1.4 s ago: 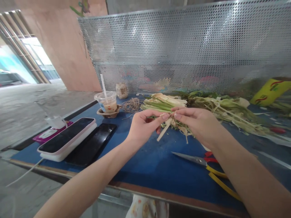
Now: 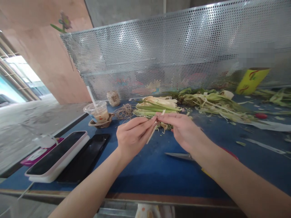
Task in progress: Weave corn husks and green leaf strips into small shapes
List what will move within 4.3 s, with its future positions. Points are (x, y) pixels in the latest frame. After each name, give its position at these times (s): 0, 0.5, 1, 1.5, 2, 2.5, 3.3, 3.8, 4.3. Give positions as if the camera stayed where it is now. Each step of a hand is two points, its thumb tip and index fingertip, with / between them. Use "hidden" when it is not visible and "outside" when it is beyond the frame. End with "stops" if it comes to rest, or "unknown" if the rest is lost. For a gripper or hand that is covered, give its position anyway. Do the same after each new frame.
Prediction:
small woven corn husk figure: (159, 121) (158, 125) (160, 128) (163, 135) (165, 138) (160, 130) (151, 126) (152, 125) (153, 128)
left hand: (151, 126)/(156, 121) (152, 124)/(153, 125) (155, 126)/(156, 125) (160, 134)/(162, 137) (163, 139)/(165, 143) (154, 125)/(154, 127) (149, 123)/(150, 118) (148, 120)/(149, 120) (152, 123)/(155, 115)
right hand: (157, 117)/(155, 117) (157, 118)/(157, 119) (157, 117)/(158, 121) (154, 123)/(157, 125) (155, 125)/(158, 127) (156, 115)/(153, 113) (153, 124)/(150, 123) (158, 126)/(155, 130) (158, 128)/(154, 129)

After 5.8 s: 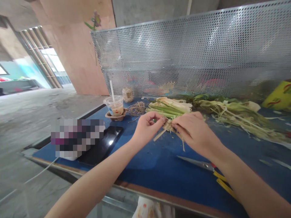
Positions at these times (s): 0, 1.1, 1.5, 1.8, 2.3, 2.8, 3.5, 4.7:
small woven corn husk figure: (169, 127) (172, 131) (175, 137) (179, 140) (181, 151) (178, 144) (176, 137) (185, 147)
left hand: (165, 120)/(162, 124) (169, 125)/(173, 125) (171, 131)/(176, 132) (170, 132)/(175, 132) (173, 141)/(172, 138) (171, 131)/(168, 135) (173, 133)/(172, 135) (177, 138)/(178, 141)
right hand: (173, 127)/(172, 131) (172, 122)/(175, 124) (173, 124)/(178, 120) (172, 126)/(173, 119) (168, 137)/(167, 124) (168, 130)/(168, 126) (172, 126)/(175, 126) (176, 120)/(170, 125)

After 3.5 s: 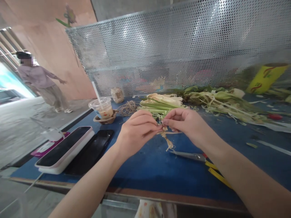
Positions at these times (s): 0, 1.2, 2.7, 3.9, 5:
small woven corn husk figure: (165, 134) (172, 145) (161, 124) (162, 123) (158, 117)
left hand: (160, 131)/(160, 133) (164, 136)/(164, 139) (155, 128)/(159, 128) (156, 126)/(160, 125) (152, 119)/(156, 110)
right hand: (160, 124)/(163, 123) (161, 117)/(157, 123) (164, 123)/(157, 122) (165, 121)/(161, 119) (164, 115)/(161, 114)

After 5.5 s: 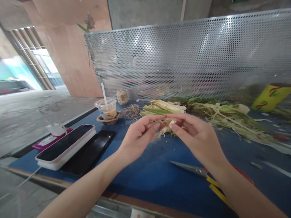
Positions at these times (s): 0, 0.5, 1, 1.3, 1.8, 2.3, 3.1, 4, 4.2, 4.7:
small woven corn husk figure: (165, 128) (162, 131) (162, 144) (164, 130) (166, 130) (168, 129) (167, 131) (165, 138) (173, 149) (183, 167)
left hand: (159, 126)/(162, 118) (159, 130)/(162, 115) (165, 136)/(164, 116) (166, 134)/(162, 131) (160, 130)/(164, 129) (161, 132)/(161, 133) (160, 134)/(160, 140) (162, 135)/(164, 133) (165, 139)/(170, 135) (165, 160)/(172, 156)
right hand: (169, 127)/(165, 120) (163, 132)/(165, 129) (164, 131)/(165, 132) (166, 128)/(167, 130) (170, 125)/(167, 127) (173, 123)/(175, 127) (169, 138)/(159, 139) (168, 129)/(167, 129) (168, 132)/(167, 133) (169, 149)/(171, 148)

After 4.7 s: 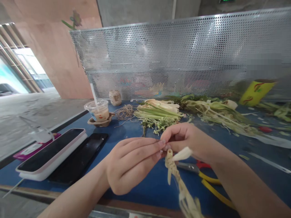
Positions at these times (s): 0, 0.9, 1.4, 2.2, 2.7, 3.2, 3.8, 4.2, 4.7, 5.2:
small woven corn husk figure: (173, 167) (155, 156) (152, 146) (154, 139) (152, 138) (151, 139) (152, 142) (150, 139) (151, 138) (151, 144)
left hand: (154, 161)/(162, 157) (155, 140)/(150, 121) (159, 137)/(150, 120) (158, 137)/(155, 126) (154, 137)/(152, 121) (154, 140)/(151, 123) (158, 138)/(155, 127) (157, 139)/(150, 119) (156, 140)/(150, 118) (157, 130)/(146, 111)
right hand: (160, 149)/(161, 148) (157, 144)/(157, 144) (155, 138)/(155, 139) (156, 136)/(155, 139) (158, 135)/(156, 138) (160, 138)/(159, 140) (162, 137)/(159, 143) (159, 136)/(158, 138) (162, 134)/(162, 138) (161, 135)/(160, 139)

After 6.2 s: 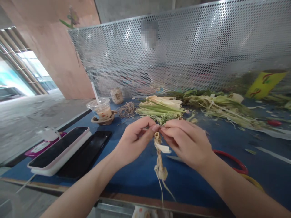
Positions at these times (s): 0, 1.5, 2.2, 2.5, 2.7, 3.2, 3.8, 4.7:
small woven corn husk figure: (158, 149) (165, 133) (154, 132) (155, 130) (158, 129) (154, 128) (157, 131) (155, 131)
scissors with red and yellow handles: (213, 165) (213, 165) (213, 165) (213, 165) (213, 165) (213, 165) (201, 163) (188, 148)
left hand: (156, 126)/(154, 136) (152, 129)/(149, 139) (146, 124)/(142, 123) (157, 136)/(152, 122) (151, 127)/(153, 127) (147, 126)/(149, 129) (153, 132)/(153, 133) (149, 130)/(152, 131)
right hand: (162, 135)/(160, 137) (161, 123)/(160, 124) (155, 132)/(159, 136) (157, 132)/(158, 135) (159, 129)/(160, 134) (180, 141)/(177, 125) (237, 175)/(214, 165) (220, 174)/(203, 153)

